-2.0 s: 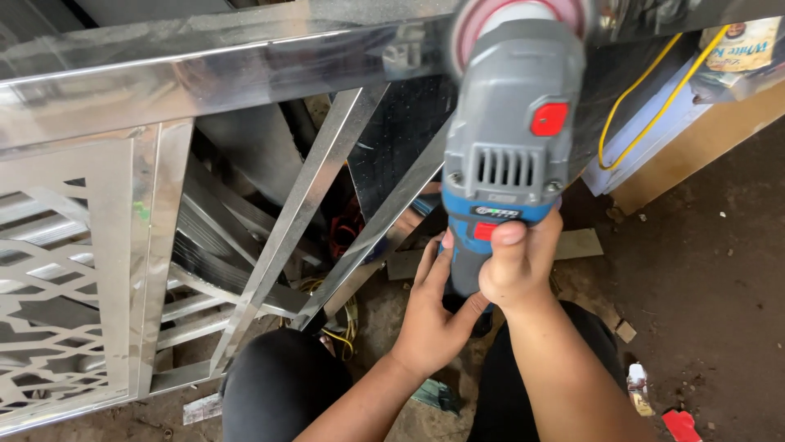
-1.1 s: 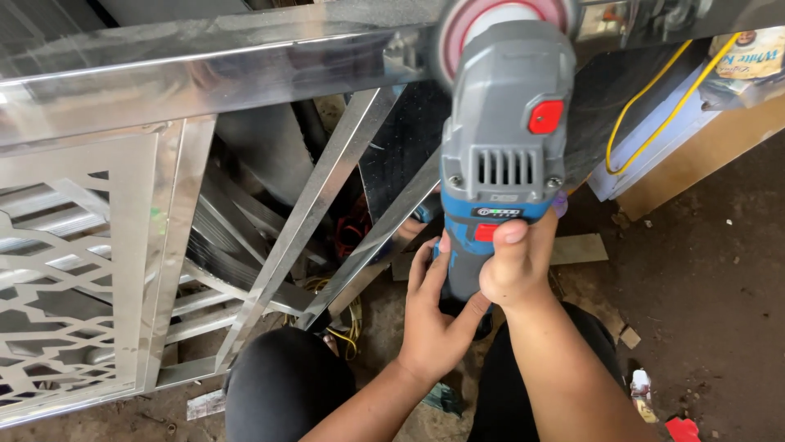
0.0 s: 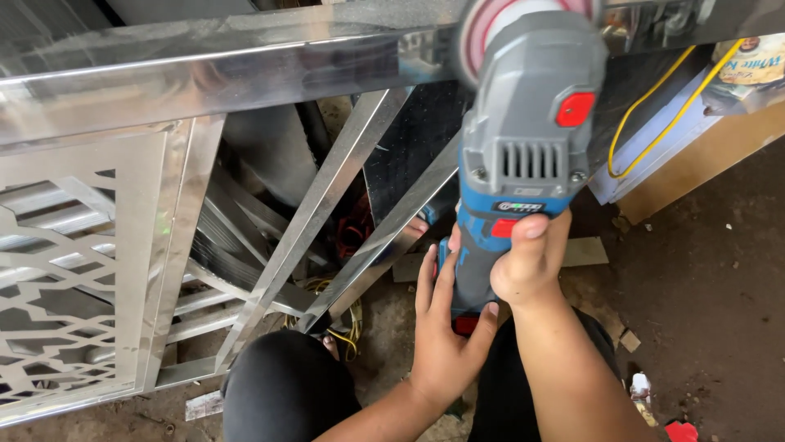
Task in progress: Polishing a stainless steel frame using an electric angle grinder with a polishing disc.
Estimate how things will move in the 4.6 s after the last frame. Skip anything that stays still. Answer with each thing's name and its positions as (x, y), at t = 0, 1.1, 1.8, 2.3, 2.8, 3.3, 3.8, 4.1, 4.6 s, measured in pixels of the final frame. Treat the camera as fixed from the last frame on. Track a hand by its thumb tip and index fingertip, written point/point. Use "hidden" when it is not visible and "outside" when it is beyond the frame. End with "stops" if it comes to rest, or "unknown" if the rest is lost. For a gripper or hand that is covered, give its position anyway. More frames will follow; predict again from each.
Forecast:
blue and gray cordless angle grinder: (529, 163) (538, 160) (658, 137) (567, 162) (681, 127) (622, 152) (522, 180) (492, 190) (547, 174)
left hand: (490, 308)/(456, 247) (514, 340)/(460, 275) (537, 344)/(505, 273) (508, 312)/(452, 255) (525, 329)/(483, 262) (503, 299)/(458, 241) (466, 279)/(447, 238) (457, 283)/(442, 240) (488, 290)/(459, 246)
right hand: (525, 221)/(459, 240) (546, 213)/(475, 233) (660, 184)/(558, 191) (577, 212)/(499, 209) (684, 184)/(576, 161) (626, 205)/(536, 185) (527, 232)/(470, 210) (500, 241)/(446, 226) (548, 224)/(476, 232)

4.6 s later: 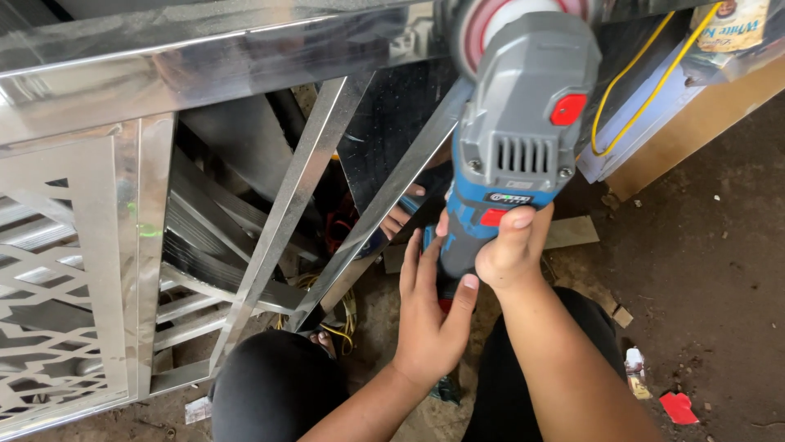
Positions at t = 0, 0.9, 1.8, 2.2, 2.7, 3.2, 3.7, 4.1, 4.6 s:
blue and gray cordless angle grinder: (520, 158) (592, 134) (578, 141) (578, 136) (503, 170) (578, 139) (496, 167) (490, 170) (509, 162)
left hand: (468, 280)/(439, 237) (483, 289)/(454, 238) (467, 283)/(450, 244) (471, 285)/(450, 242) (466, 283)/(442, 241) (475, 284)/(429, 240) (415, 267)/(413, 253) (415, 267)/(412, 255) (420, 271)/(418, 255)
right hand: (516, 212)/(451, 222) (587, 189)/(498, 201) (574, 199)/(495, 187) (576, 194)/(495, 192) (511, 223)/(444, 228) (568, 193)/(486, 200) (496, 223)/(440, 229) (491, 221)/(433, 233) (509, 217)/(447, 228)

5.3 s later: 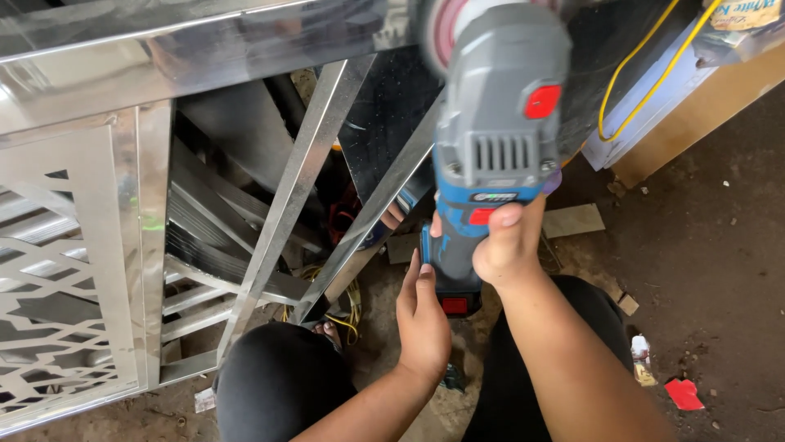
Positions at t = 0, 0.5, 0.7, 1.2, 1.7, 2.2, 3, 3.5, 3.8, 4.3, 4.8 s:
blue and gray cordless angle grinder: (500, 157) (493, 159) (533, 144) (493, 157) (536, 140) (587, 118) (527, 141) (473, 164) (521, 143) (456, 168) (505, 143)
left hand: (423, 267)/(415, 251) (426, 270)/(414, 252) (438, 269)/(422, 251) (432, 273)/(417, 252) (449, 266)/(432, 246) (507, 291)/(451, 241) (481, 293)/(425, 237) (473, 301)/(413, 247) (483, 295)/(426, 242) (467, 304)/(411, 252) (474, 295)/(415, 243)
right hand: (505, 213)/(444, 210) (499, 212)/(450, 172) (538, 201)/(475, 166) (508, 212)/(447, 221) (546, 200)/(472, 202) (594, 177)/(511, 189) (527, 206)/(456, 224) (481, 226)/(435, 222) (519, 212)/(459, 222) (467, 236)/(425, 219) (508, 208)/(439, 220)

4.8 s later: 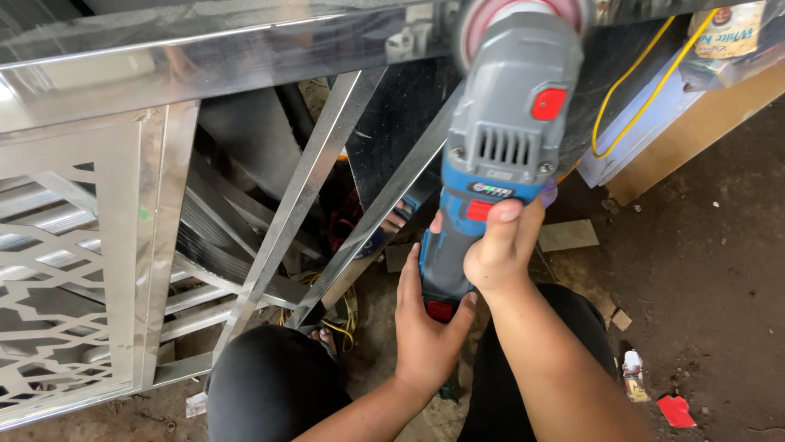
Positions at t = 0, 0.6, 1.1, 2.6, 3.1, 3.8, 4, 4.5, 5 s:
blue and gray cordless angle grinder: (502, 151) (447, 170) (569, 134) (510, 159) (479, 168) (479, 170) (463, 175) (518, 160) (549, 146)
left hand: (470, 297)/(415, 246) (458, 302)/(400, 255) (460, 276)/(425, 244) (439, 270)/(416, 254) (426, 276)/(407, 255) (427, 274)/(411, 255) (421, 278)/(406, 256) (448, 270)/(431, 250) (475, 281)/(431, 237)
right hand: (503, 205)/(439, 219) (461, 225)/(428, 204) (578, 192)/(496, 169) (520, 208)/(458, 180) (494, 218)/(478, 144) (492, 218)/(473, 149) (474, 223)/(420, 210) (523, 212)/(462, 203) (552, 202)/(480, 197)

